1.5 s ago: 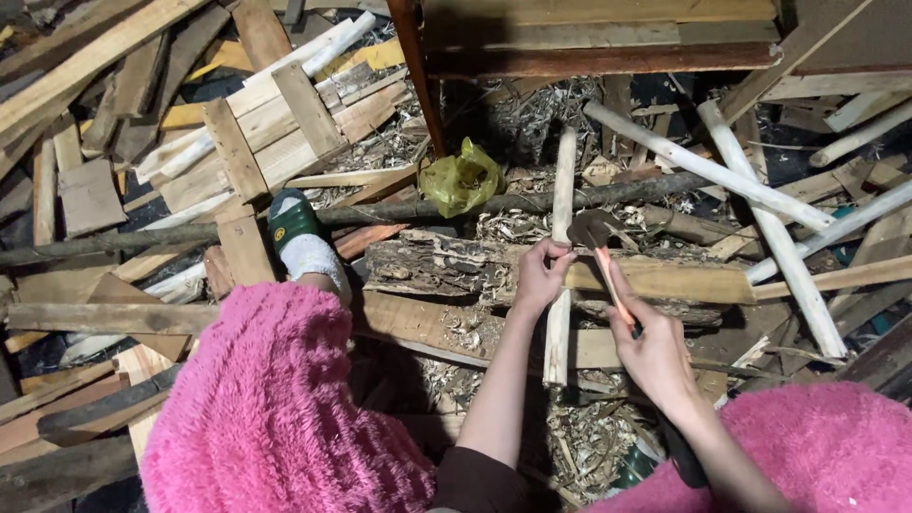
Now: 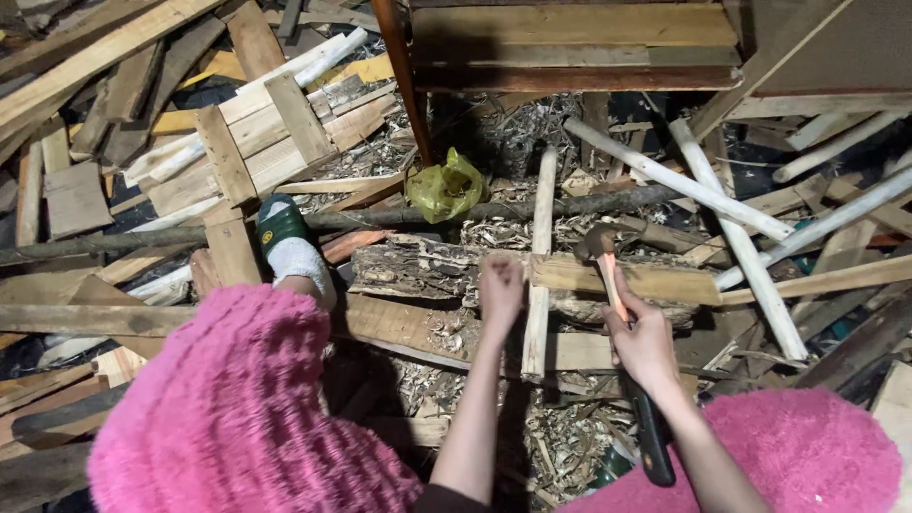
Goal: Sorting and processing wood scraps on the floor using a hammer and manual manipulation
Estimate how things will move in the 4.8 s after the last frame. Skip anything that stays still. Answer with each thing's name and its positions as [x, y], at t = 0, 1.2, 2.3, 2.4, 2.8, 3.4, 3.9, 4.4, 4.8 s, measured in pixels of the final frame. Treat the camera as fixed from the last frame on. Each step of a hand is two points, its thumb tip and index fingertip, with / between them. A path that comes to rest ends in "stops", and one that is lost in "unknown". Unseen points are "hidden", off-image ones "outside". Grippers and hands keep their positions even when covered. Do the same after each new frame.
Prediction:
left hand: [520, 265]/[506, 261] [552, 269]/[566, 297] [555, 265]/[566, 293] [554, 265]/[566, 293] [554, 266]/[566, 292] [549, 254]/[546, 241] [553, 257]/[552, 248] [553, 260]/[550, 254] [555, 262]/[553, 256]
right hand: [609, 316]/[611, 277] [613, 326]/[610, 285] [605, 308]/[602, 262] [603, 307]/[599, 266] [606, 313]/[600, 276] [605, 318]/[600, 279] [605, 314]/[600, 274] [604, 309]/[605, 272] [599, 309]/[594, 265]

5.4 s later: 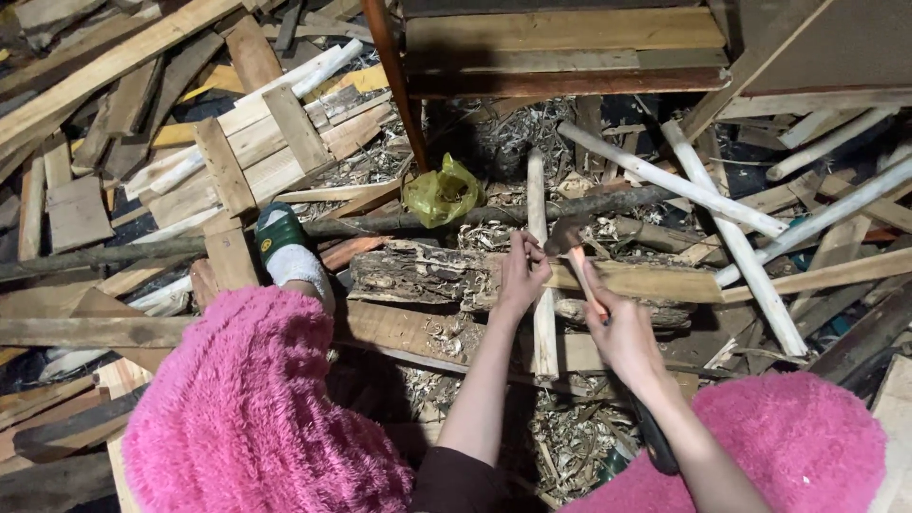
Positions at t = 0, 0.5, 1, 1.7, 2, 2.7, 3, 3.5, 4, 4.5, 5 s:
left hand: [546, 261]/[536, 243] [546, 262]/[535, 244] [543, 260]/[526, 235] [531, 263]/[562, 298] [543, 262]/[556, 295] [545, 259]/[555, 291] [547, 261]/[555, 294] [547, 263]/[556, 294] [547, 263]/[554, 294] [550, 261]/[558, 293] [551, 261]/[542, 285]
right hand: [591, 310]/[585, 269] [592, 306]/[588, 270] [601, 304]/[599, 264] [596, 308]/[593, 263] [591, 308]/[584, 264] [599, 305]/[596, 263] [595, 305]/[591, 263] [597, 306]/[595, 275] [585, 306]/[592, 273] [594, 306]/[585, 265] [598, 315]/[597, 284]

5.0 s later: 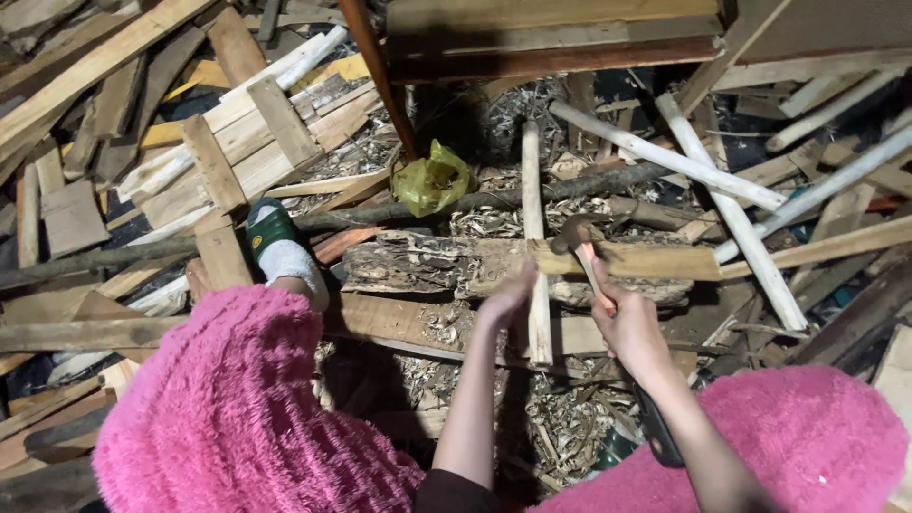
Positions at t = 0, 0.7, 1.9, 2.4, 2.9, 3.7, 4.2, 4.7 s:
claw hammer with orange and black handle: [616, 319] [620, 313] [610, 311] [606, 309] stops
left hand: [547, 250]/[540, 275] [541, 243]/[539, 242] [545, 243]/[539, 241] [540, 245]/[534, 245] [543, 246]/[539, 251] [546, 248]/[544, 254] [542, 247]/[539, 246] [546, 248]/[539, 247]
right hand: [596, 304]/[594, 272] [599, 298]/[593, 266] [595, 298]/[590, 265] [585, 298]/[581, 263] [590, 291]/[586, 253] [592, 291]/[584, 254] [582, 299]/[573, 258] [583, 299]/[574, 255]

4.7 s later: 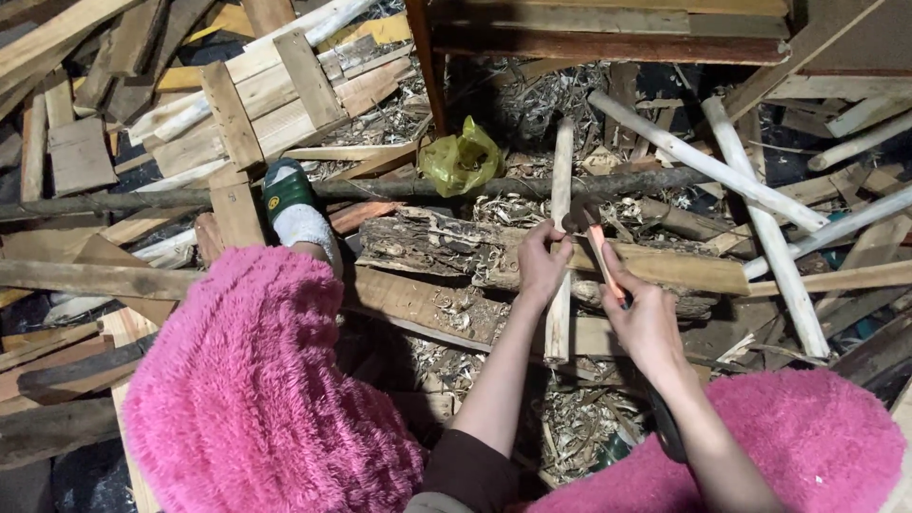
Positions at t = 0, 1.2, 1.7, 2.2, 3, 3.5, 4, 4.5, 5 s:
claw hammer with orange and black handle: [627, 305] [628, 308] [632, 304] [635, 302] [655, 288] [641, 301] [649, 293] [634, 304] [635, 307]
left hand: [569, 243]/[562, 240] [552, 243]/[575, 277] [563, 243]/[569, 277] [566, 249]/[571, 279] [572, 255]/[581, 284] [571, 253]/[576, 281] [568, 249]/[571, 277] stops
right hand: [608, 296]/[603, 251] [613, 293]/[609, 255] [618, 295]/[612, 257] [614, 287]/[614, 253] [632, 280]/[632, 249] [619, 291]/[611, 267] [628, 282]/[623, 260] [606, 297]/[595, 290] [614, 296]/[608, 274]

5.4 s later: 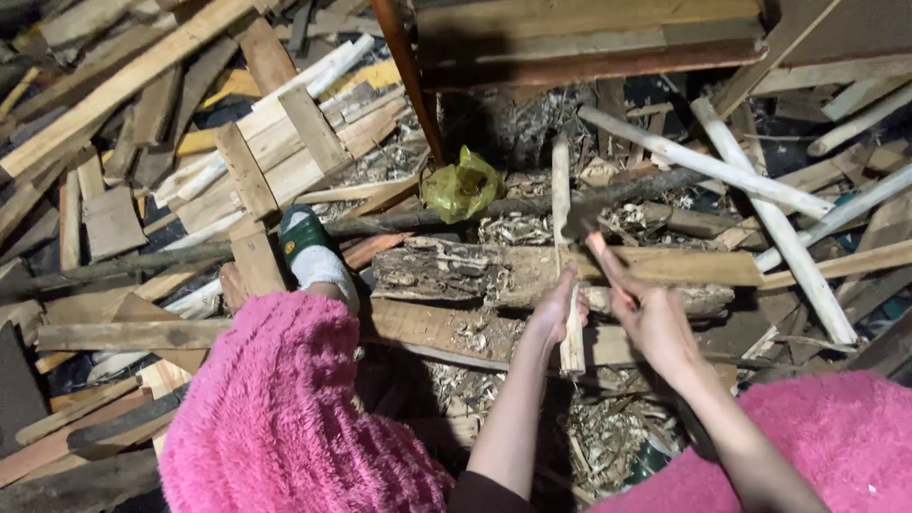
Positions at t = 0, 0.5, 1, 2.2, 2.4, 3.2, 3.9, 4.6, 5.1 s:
claw hammer with orange and black handle: [638, 309] [655, 325] [678, 318] [715, 359] stops
flat tan wooden plank: [665, 266] [659, 263] [653, 259] [659, 266] [665, 264] [719, 231] [732, 251] [762, 236] [720, 256]
peeled white wooden stick: [566, 252] [564, 252] [561, 247] [566, 228] [568, 221] [660, 190] [677, 196] [579, 254] [585, 247]
left hand: [570, 256]/[577, 288] [576, 290]/[554, 309] [576, 303]/[563, 302] [573, 268]/[559, 251] [571, 268]/[558, 247] [581, 257]/[611, 284] [616, 262]/[640, 293] [596, 291]/[565, 277] [703, 319]/[720, 291]
right hand: [608, 301]/[600, 282] [634, 303]/[643, 263] [666, 296]/[684, 271] [637, 257]/[627, 283] [633, 266]/[629, 267] [685, 260]/[692, 267] [712, 269]/[727, 279] [740, 273]/[701, 220] [718, 271]/[690, 245]

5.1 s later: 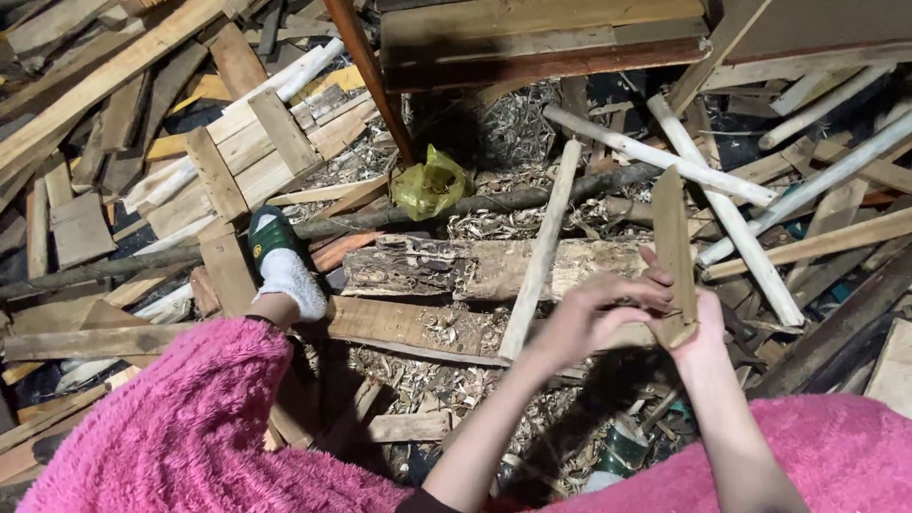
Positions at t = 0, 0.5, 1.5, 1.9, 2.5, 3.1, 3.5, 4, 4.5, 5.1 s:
flat tan wooden plank: [674, 256] [691, 265] [774, 211] [716, 231] [466, 284] [356, 234] stops
peeled white wooden stick: [542, 249] [542, 249] [542, 249] [542, 249] [542, 249] [552, 260] [538, 236] [534, 249] [530, 234] [529, 236]
left hand: [651, 319]/[665, 291] [660, 333]/[651, 316] [637, 301]/[631, 326] [612, 281]/[619, 282] [456, 250]/[466, 252] [449, 233]/[456, 227] [462, 244]/[468, 242] [498, 258]/[492, 253] [521, 260]/[516, 255] [522, 253]/[520, 248]
right hand: [674, 272]/[648, 246] [697, 278]/[675, 260] [738, 267]/[761, 244] [702, 259]/[712, 247] [568, 291]/[552, 284] [534, 307]/[545, 310] [511, 324]/[512, 305] [533, 305]/[550, 288] [534, 326]/[549, 320] [514, 300]/[550, 309]

